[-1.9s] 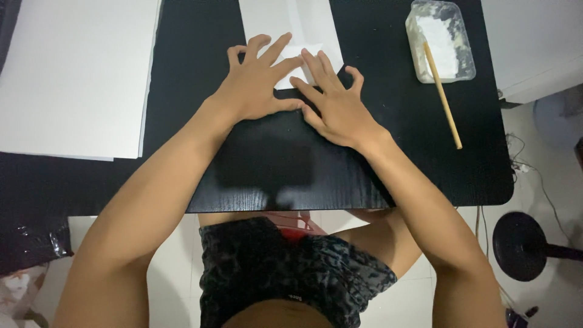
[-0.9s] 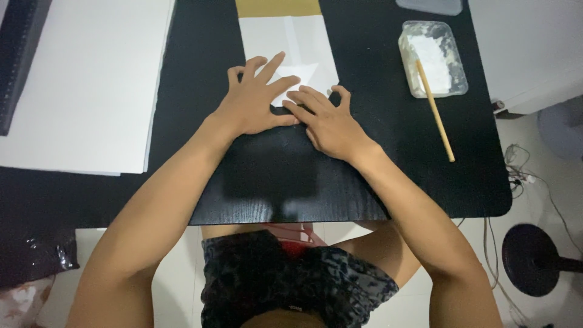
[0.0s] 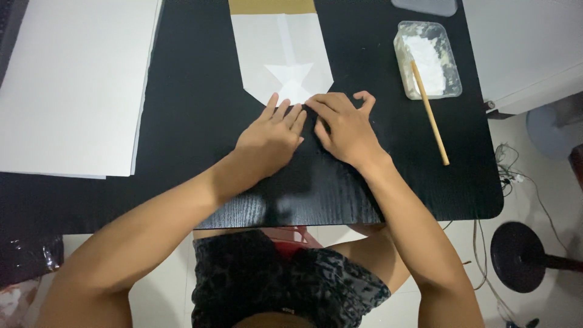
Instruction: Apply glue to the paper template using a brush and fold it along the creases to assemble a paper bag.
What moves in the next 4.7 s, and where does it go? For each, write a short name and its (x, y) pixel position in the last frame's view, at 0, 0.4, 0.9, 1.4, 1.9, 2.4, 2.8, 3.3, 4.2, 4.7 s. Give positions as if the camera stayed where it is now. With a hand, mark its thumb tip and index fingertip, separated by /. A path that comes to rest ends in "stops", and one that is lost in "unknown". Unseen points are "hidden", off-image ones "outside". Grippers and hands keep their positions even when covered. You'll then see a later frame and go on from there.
white paper bag: (281, 57) (283, 58) (285, 59) (282, 61) (280, 59) (278, 57) (279, 55) (283, 55) (297, 43) (297, 78)
yellow-brown cardboard template: (272, 6) (272, 6) (272, 6) (272, 6) (272, 6) (272, 6) (272, 6) (272, 6) outside (236, 46)
left hand: (303, 137)/(305, 114) (301, 140)/(302, 118) (303, 151)/(306, 121) (301, 137)/(292, 131) (266, 81)/(274, 64) (275, 82)/(278, 76) (276, 82)/(278, 78) (285, 94)/(279, 96) (281, 91)/(247, 23) (218, 29)/(226, 51)
right hand: (321, 120)/(309, 106) (323, 117)/(313, 108) (314, 104)/(293, 84) (302, 86)/(294, 64) (293, 82)/(297, 68) (295, 82)/(303, 73) (291, 80)/(304, 73) (310, 100)/(314, 100) (338, 69)/(350, 52) (360, 66)/(360, 51)

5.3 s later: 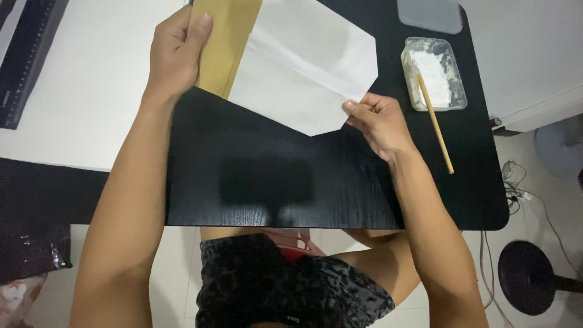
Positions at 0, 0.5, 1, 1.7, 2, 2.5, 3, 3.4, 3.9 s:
white paper bag: (303, 66) (298, 91) (338, 113) (303, 39) outside outside outside outside outside
yellow-brown cardboard template: (228, 46) (234, 52) (247, 64) (244, 96) stops
black ruler: (27, 53) (27, 53) (27, 53) (27, 53) (4, 31) (5, 19) outside (6, 11) (21, 21)
left hand: (206, 14)/(194, 44) (201, 2)/(177, 47) (162, 4)/(148, 25) (200, 34)/(193, 20) (54, 34)/outside (40, 30)/(23, 7) (43, 28)/(27, 2) (40, 28)/(37, 5) (47, 39)/(54, 24)
right hand: (346, 104)/(345, 107) (336, 143)/(338, 152) (369, 164)/(370, 172) (361, 59)/(387, 44) outside outside outside outside outside

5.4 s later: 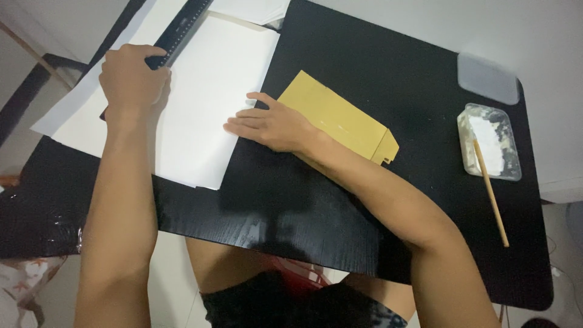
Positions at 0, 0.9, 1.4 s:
white paper sheet: (205, 98) (292, 124) (335, 126)
left hand: (164, 68)/(162, 52) (180, 63)/(176, 47) (324, 121)/(312, 103)
right hand: (247, 125)/(227, 126) (353, 158)/(341, 146) (391, 157)/(407, 131)

